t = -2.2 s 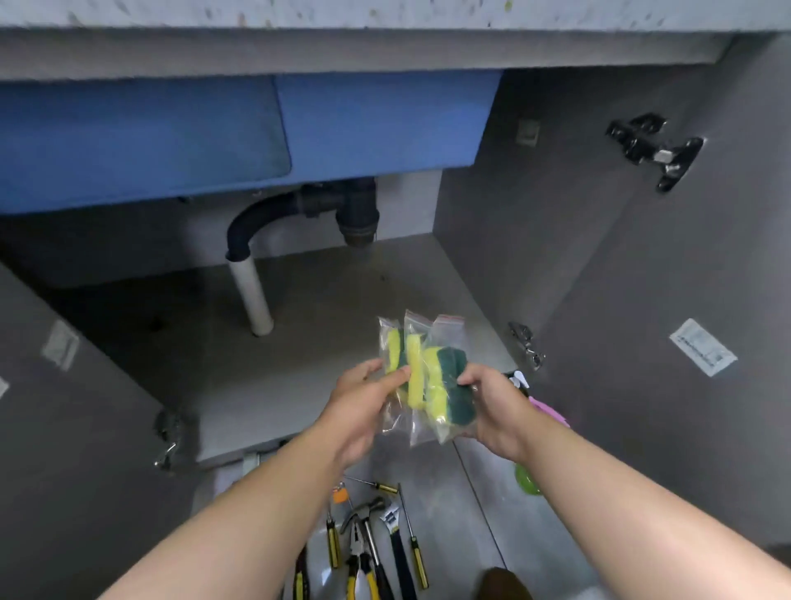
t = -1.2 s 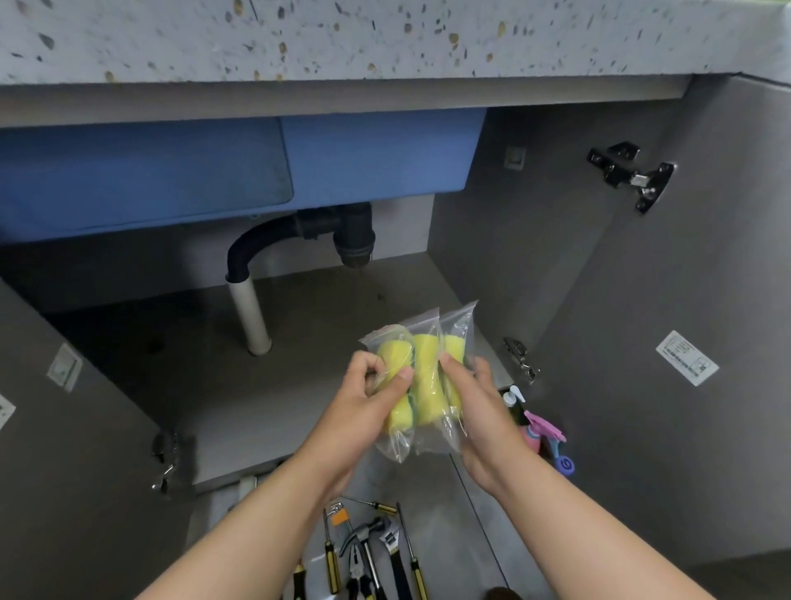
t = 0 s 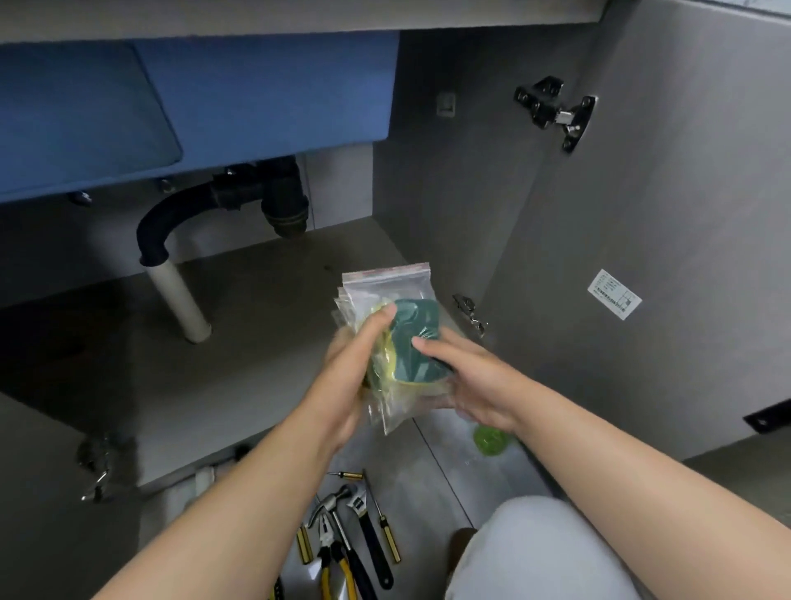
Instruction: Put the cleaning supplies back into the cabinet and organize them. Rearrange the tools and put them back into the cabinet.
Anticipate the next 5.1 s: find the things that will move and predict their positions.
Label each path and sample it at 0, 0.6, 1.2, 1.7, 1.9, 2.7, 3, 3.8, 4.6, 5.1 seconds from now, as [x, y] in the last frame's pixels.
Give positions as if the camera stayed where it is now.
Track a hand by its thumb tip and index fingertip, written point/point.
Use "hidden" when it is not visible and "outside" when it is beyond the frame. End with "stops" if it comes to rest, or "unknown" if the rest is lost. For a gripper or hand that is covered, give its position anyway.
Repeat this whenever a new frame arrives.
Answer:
bagged yellow-green sponges: [395, 346] [389, 325] [408, 335] [429, 394] stops
long yellow striped screwdriver: [382, 520] [382, 520] [382, 520] [382, 520] [382, 520] [382, 520] [379, 513] [391, 476] [361, 465] [361, 465]
blue plastic fitting: hidden hidden hidden [241, 518] [241, 518] [241, 518] [241, 518] [241, 518] [234, 521] [272, 491]
white plastic fitting: hidden hidden hidden [268, 501] [268, 501] [268, 501] [268, 501] [268, 501] [267, 503] [344, 442]
left hand: [397, 311]/[404, 314] [392, 291]/[410, 294] [413, 318]/[411, 318] [378, 385]/[375, 390] [371, 409]/[369, 412] [340, 460]/[334, 455] [312, 487]/[308, 482] [226, 544]/[208, 512] [242, 530]/[236, 515] [283, 504]/[273, 483]
right hand: [408, 344]/[397, 327] [437, 306]/[436, 289] [420, 341]/[406, 333] [437, 401]/[439, 408] [436, 395]/[432, 403] [405, 453]/[408, 463] [380, 540]/[392, 529] [403, 494]/[405, 481] [275, 500]/[266, 494] [350, 437]/[353, 434]

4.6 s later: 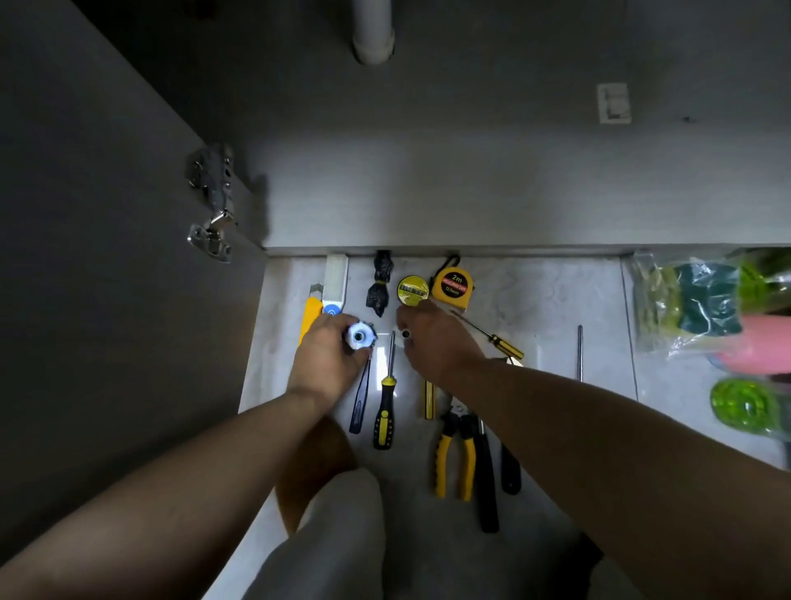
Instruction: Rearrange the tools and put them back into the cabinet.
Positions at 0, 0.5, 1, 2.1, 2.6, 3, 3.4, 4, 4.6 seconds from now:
blue plastic fitting: [360, 335] [419, 330] [489, 328] [533, 311] [557, 305] stops
white plastic fitting: [403, 335] [538, 315] [569, 280] [554, 271] stops
small black bundle: [379, 282] [379, 282] [379, 282] [379, 282] [384, 265] [382, 283] [469, 320] [576, 404] [688, 377]
yellow-labelled tape roll: [413, 291] [413, 291] [413, 291] [413, 291] [413, 291] [413, 291] [413, 291] [422, 298] [588, 382]
left hand: [367, 350]/[364, 330] [429, 354]/[424, 321] [492, 342]/[497, 321] [478, 339]/[488, 315] [395, 303]/[395, 279] [389, 306]/[391, 294] [456, 309]/[447, 316] [445, 313]/[423, 286] [593, 388]/[574, 368]
right hand: [414, 337]/[405, 324] [551, 312]/[559, 312] [584, 279]/[580, 276] [542, 315]/[548, 309] [563, 311]/[567, 293] [479, 343]/[470, 337] [459, 334]/[464, 334] [595, 425]/[602, 430] [659, 374]/[654, 388]

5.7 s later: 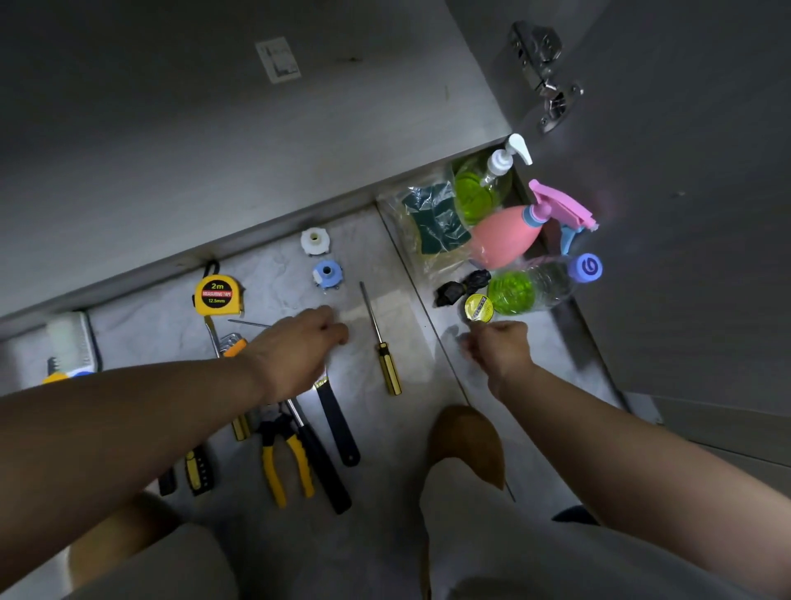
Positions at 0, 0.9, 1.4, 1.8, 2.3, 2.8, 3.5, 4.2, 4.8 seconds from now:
long yellow striped screwdriver: [381, 341] [302, 360] [166, 388] [166, 388] [166, 388] [230, 385] [260, 382] [226, 383] [226, 383]
long yellow striped screwdriver: [230, 390] [220, 393] [208, 389] [165, 400] [116, 398] stops
short yellow screwdriver: [253, 324] [226, 345] [283, 315] stops
hex keys in orange holder: [234, 346] [224, 368] [210, 364] [149, 377] outside stops
yellow utility knife: [56, 375] [56, 375] [62, 399] [149, 410] [174, 402] [190, 399] [192, 399] [225, 417] [206, 382]
blue and white brush: [74, 350] [74, 350] [67, 375] [142, 364] [154, 370] [156, 370] [133, 376] [51, 367] [51, 367]
claw hammer: [311, 445] [311, 445] [311, 445] [311, 445] [311, 445] [311, 445] [304, 431] [194, 395] [61, 416]
adjustable wrench: [332, 412] [332, 412] [321, 426] [313, 405] [282, 383] [277, 400] [211, 458] stops
screwdriver with thick black-yellow grip: [198, 468] [198, 468] [198, 468] [126, 455] outside stops
black tweezers: [167, 481] [167, 481] [167, 481] [156, 477] [155, 483] [154, 490] [80, 500] stops
left hand: [322, 357]/[346, 332] [206, 392]/[232, 341] [108, 403]/[51, 364] [180, 399]/[146, 378] [205, 417]/[169, 384] [223, 421]/[186, 367] [225, 417]/[189, 366] [167, 399]/[191, 401] [87, 409]/[91, 420]
right hand: [465, 325]/[474, 333] [345, 393]/[341, 361] [286, 387]/[296, 383] [233, 405]/[231, 387] [272, 433]/[297, 393] [313, 410]/[339, 387] [283, 406]/[292, 409] [186, 363]/[191, 372] [204, 386]/[197, 382]

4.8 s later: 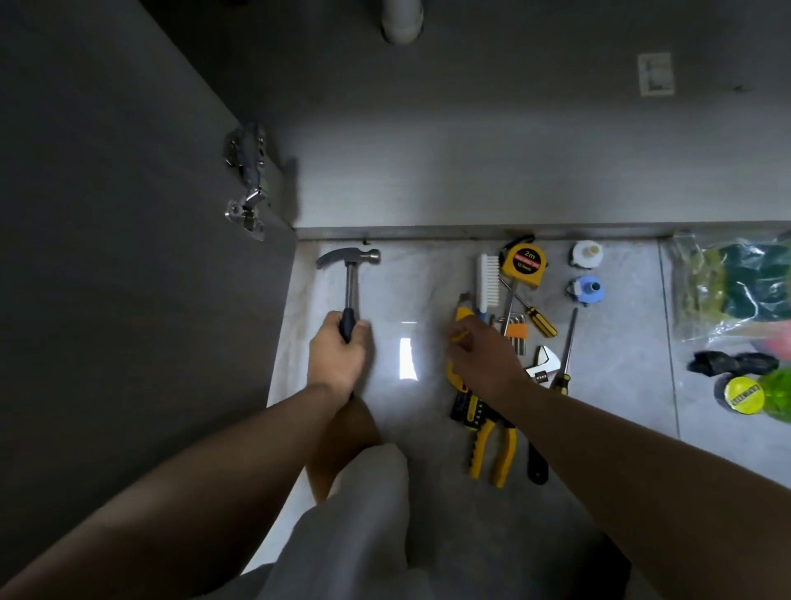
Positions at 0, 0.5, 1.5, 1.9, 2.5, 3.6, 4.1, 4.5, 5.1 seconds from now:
yellow utility knife: [460, 340] [459, 343] [461, 339] [441, 338] [461, 344] [448, 337] stops
blue and white brush: [486, 297] [486, 297] [487, 310] [461, 315] [485, 326] [477, 319] stops
claw hammer: [349, 315] [336, 307] [339, 307] [339, 307] [339, 307] [339, 307] [340, 291] [337, 304] [327, 301]
yellow-handled pliers: [496, 435] [496, 435] [496, 432] [502, 428] [505, 431] [387, 302] [373, 294] [370, 304] [370, 304]
adjustable wrench: [540, 408] [540, 408] [540, 408] [540, 408] [540, 408] [544, 410] [539, 412] [511, 383] [427, 341]
left hand: [362, 318]/[359, 328] [346, 320]/[333, 298] [460, 361]/[475, 321] [447, 366]/[453, 336] [451, 374]/[466, 347] [411, 322]/[384, 309] [373, 305]/[358, 302] [337, 320]/[333, 310] [326, 314]/[329, 303]
right hand: [454, 343]/[448, 337] [469, 350]/[457, 344] [489, 394]/[518, 372] [490, 394]/[507, 396] [486, 401]/[504, 392] [533, 377]/[539, 395] [537, 400]/[544, 404] [498, 376]/[509, 386] [423, 341]/[434, 348]

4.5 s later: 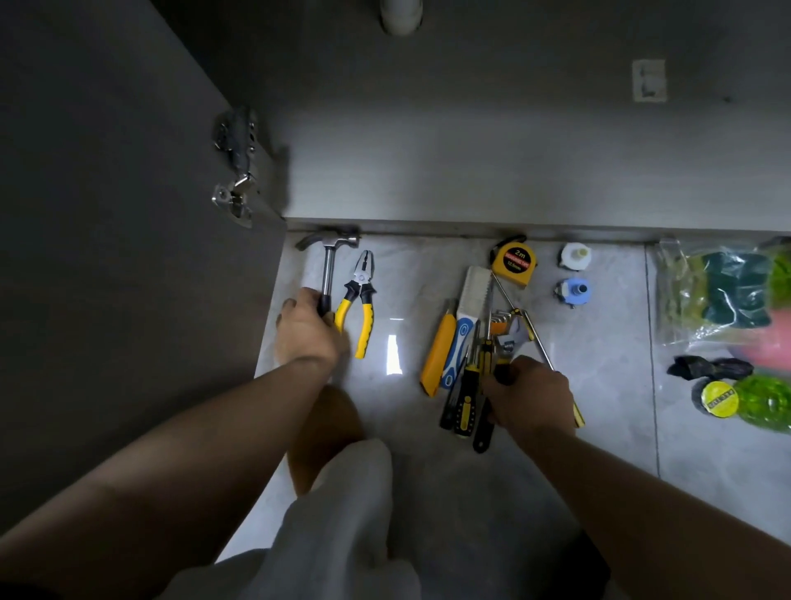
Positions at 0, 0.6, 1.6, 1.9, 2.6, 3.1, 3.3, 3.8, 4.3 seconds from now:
long yellow striped screwdriver: [546, 361] [546, 361] [546, 361] [546, 361] [546, 361] [546, 361] [546, 361] [558, 359] [521, 357]
yellow utility knife: [438, 351] [438, 351] [438, 351] [438, 351] [438, 351] [438, 351] [438, 351] [466, 349] [506, 373]
blue and white brush: [466, 322] [466, 322] [466, 322] [466, 322] [466, 322] [466, 322] [471, 298] [474, 321] [506, 330]
claw hammer: [325, 297] [316, 294] [320, 276] [320, 292] [321, 284] [321, 295] stops
yellow-handled pliers: [358, 298] [358, 298] [357, 292] [356, 293] [355, 289] [350, 286] [352, 280] [351, 290] [351, 290]
adjustable wrench: [497, 381] [404, 335] [383, 302] [384, 302] [379, 299] [374, 299] [382, 292] stops
left hand: [325, 314]/[321, 303] [314, 307]/[317, 296] [357, 307]/[343, 279] [321, 325]/[313, 295] [366, 334]/[359, 284] [363, 335]/[357, 285] [382, 329]/[378, 298] [455, 367]/[468, 310] [477, 366]/[497, 324]
right hand: [484, 374]/[494, 384] [411, 337]/[421, 344] [387, 371]/[386, 323] [391, 373]/[386, 324] [373, 378]/[381, 317] [369, 369]/[373, 321] [444, 354]/[440, 329] [541, 395]/[564, 368] [516, 347]/[524, 349]

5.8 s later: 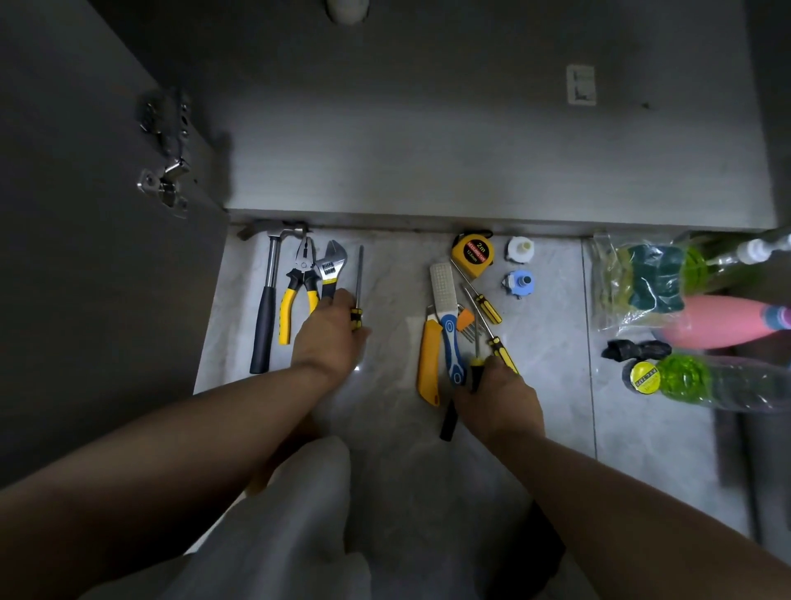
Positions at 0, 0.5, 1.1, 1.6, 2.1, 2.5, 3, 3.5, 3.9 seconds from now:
long yellow striped screwdriver: [357, 303] [359, 306] [384, 309] [393, 307] [385, 301] stops
long yellow striped screwdriver: [493, 339] [493, 339] [493, 339] [493, 339] [493, 339] [493, 339] [495, 338] [447, 327] [404, 312]
screwdriver with thick black-yellow grip: [477, 367] [380, 325] [358, 307] [359, 317] [356, 308] [356, 306] [356, 283] stops
left hand: [367, 327]/[353, 308] [359, 334]/[348, 322] [370, 343]/[378, 330] [366, 351]/[363, 297] [371, 346]/[359, 287] [363, 349]/[355, 290] [383, 351]/[389, 299] [381, 354]/[387, 308] [372, 356]/[384, 310]
right hand: [457, 380]/[476, 378] [374, 340]/[385, 330] [372, 327]/[379, 342] [390, 328]/[402, 324] [383, 330]/[396, 311] [383, 333]/[393, 316] [490, 363]/[509, 353] [444, 354]/[452, 348] [405, 331]/[411, 335]

